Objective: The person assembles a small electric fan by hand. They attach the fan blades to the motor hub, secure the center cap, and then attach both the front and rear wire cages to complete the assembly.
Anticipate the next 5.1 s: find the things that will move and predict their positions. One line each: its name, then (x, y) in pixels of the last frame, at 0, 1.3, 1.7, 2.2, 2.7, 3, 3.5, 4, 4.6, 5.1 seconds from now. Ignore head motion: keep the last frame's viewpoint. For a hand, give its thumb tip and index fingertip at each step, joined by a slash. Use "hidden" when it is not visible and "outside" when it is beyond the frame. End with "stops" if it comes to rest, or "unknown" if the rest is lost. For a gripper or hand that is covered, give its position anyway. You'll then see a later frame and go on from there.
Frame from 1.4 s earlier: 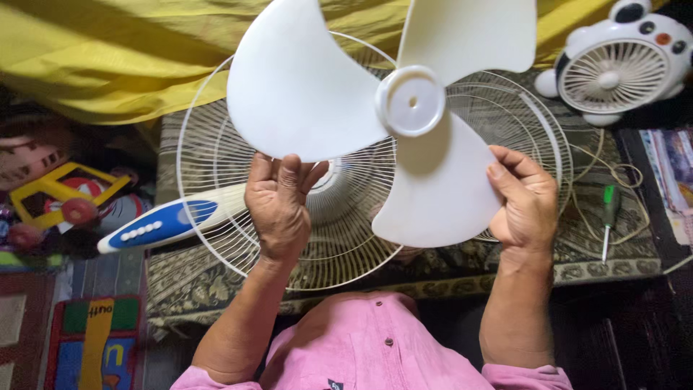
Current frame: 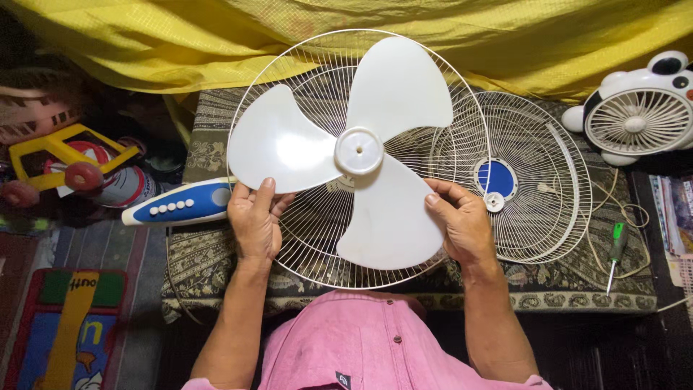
white three-blade fan propeller: (358, 152) (355, 159) (353, 160) (354, 157) (355, 158) (355, 158) (352, 156) (353, 158) (368, 161) (373, 150)
left hand: (270, 182)/(267, 167) (269, 181)/(220, 164) (347, 181)/(340, 159) (360, 161)/(353, 153) (360, 162)/(355, 158) (359, 163)/(355, 159) (358, 161)/(355, 157) (357, 164)/(355, 159) (396, 167)/(393, 146) (539, 220)/(551, 205)
right hand: (428, 195)/(423, 182) (415, 208)/(413, 186) (411, 198)/(407, 186) (403, 219)/(402, 189) (438, 178)/(446, 151) (429, 177)/(451, 147) (421, 190)/(425, 171) (410, 183)/(412, 158) (452, 176)/(453, 159) (547, 202)/(544, 192)

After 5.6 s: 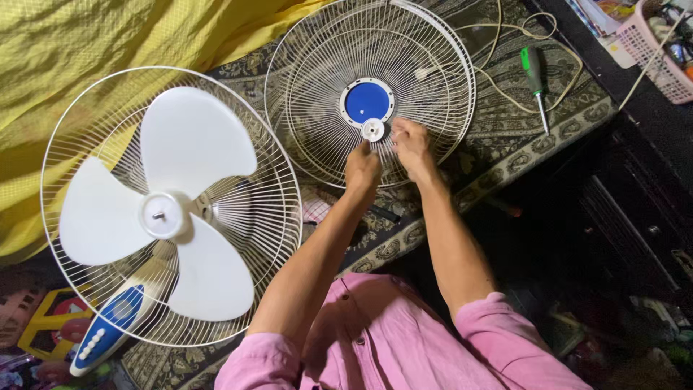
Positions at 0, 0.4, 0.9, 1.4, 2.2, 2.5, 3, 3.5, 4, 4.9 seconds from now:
small white center cap: (372, 130) (375, 132) (375, 127) (370, 99) (180, 201) (171, 209) (163, 219) (167, 218) stops
left hand: (374, 159)/(367, 140) (365, 148)/(354, 135) (367, 133)/(358, 122) (362, 116)/(348, 97) (175, 238)/(175, 218) (182, 244)/(107, 228) (183, 239)/(110, 226) (186, 242)/(129, 225) (190, 239)/(144, 221) (190, 241)/(146, 222)
right hand: (397, 129)/(394, 117) (387, 123)/(385, 108) (385, 125)/(381, 113) (389, 102)/(380, 85) (158, 223)/(146, 204) (150, 232)/(138, 211) (142, 243)/(121, 224) (147, 245)/(130, 224) (151, 240)/(143, 218) (149, 242)/(144, 217)

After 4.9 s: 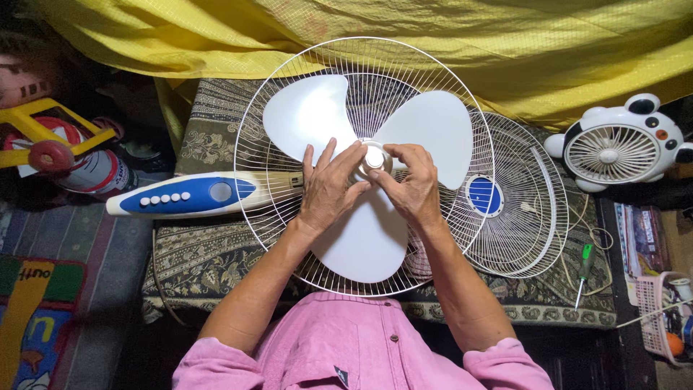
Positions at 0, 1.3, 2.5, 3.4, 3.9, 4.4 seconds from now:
right hand: (375, 172)/(387, 153) (376, 175)/(387, 152) (394, 161)/(399, 143) (399, 160)/(401, 145) (390, 167)/(391, 153) (373, 174)/(373, 151)

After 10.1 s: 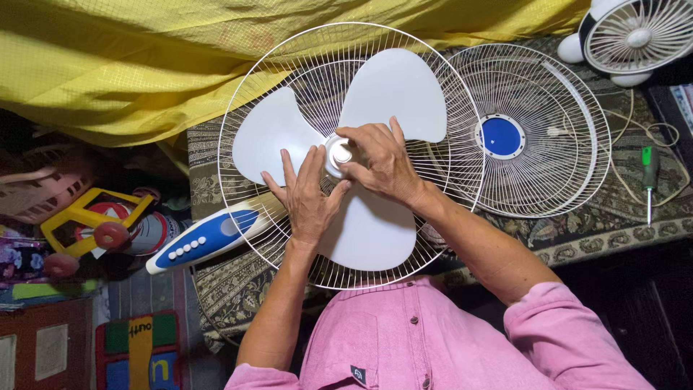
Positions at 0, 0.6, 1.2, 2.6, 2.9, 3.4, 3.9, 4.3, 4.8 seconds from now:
left hand: (353, 188)/(324, 151) (352, 186)/(329, 152) (351, 187)/(328, 151) (352, 188)/(331, 153) (348, 188)/(328, 151) (346, 188)/(313, 147) (347, 189)/(306, 143) stops
right hand: (345, 166)/(341, 134) (352, 164)/(338, 133) (345, 171)/(340, 138) (341, 168)/(338, 136) (336, 179)/(337, 136) (332, 174)/(342, 142) (330, 171)/(337, 147) (327, 176)/(335, 148) (336, 166)/(333, 150)

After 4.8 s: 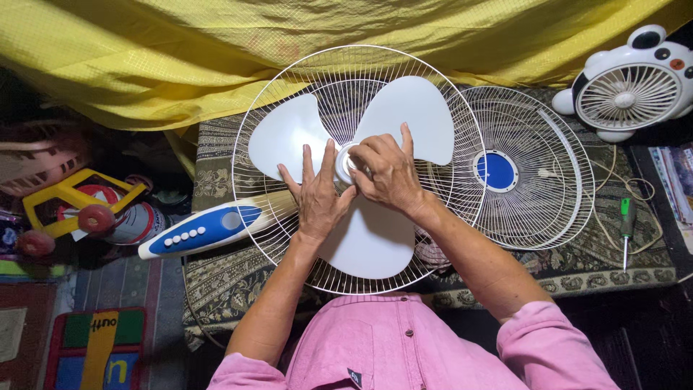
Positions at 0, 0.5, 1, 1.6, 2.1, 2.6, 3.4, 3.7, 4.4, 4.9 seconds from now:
white three-blade fan propeller: (355, 164) (355, 162) (354, 159) (356, 147) stops
small white center cap: (355, 163) (355, 159) (357, 145) stops
white plastic cage rim ring: (504, 168) (504, 168) (504, 168) (504, 168) (504, 168) (504, 168) (519, 152) (530, 159) (536, 151) (640, 122)
left hand: (360, 193)/(330, 144) (361, 192)/(332, 145) (375, 182)/(347, 140) (449, 202)/(451, 173) (519, 263)/(537, 244) (514, 228)/(504, 203) (473, 212)/(470, 211) (474, 210)/(476, 211) (493, 217)/(482, 208) (549, 222)/(535, 210)
right hand: (355, 170)/(354, 154) (362, 172)/(361, 149) (405, 169)/(411, 142) (504, 170)/(510, 153) (572, 216)/(577, 205) (599, 221)/(602, 216) (602, 215)/(574, 217) (607, 217)/(606, 213) (610, 220)/(609, 210) (686, 215)/(682, 202)

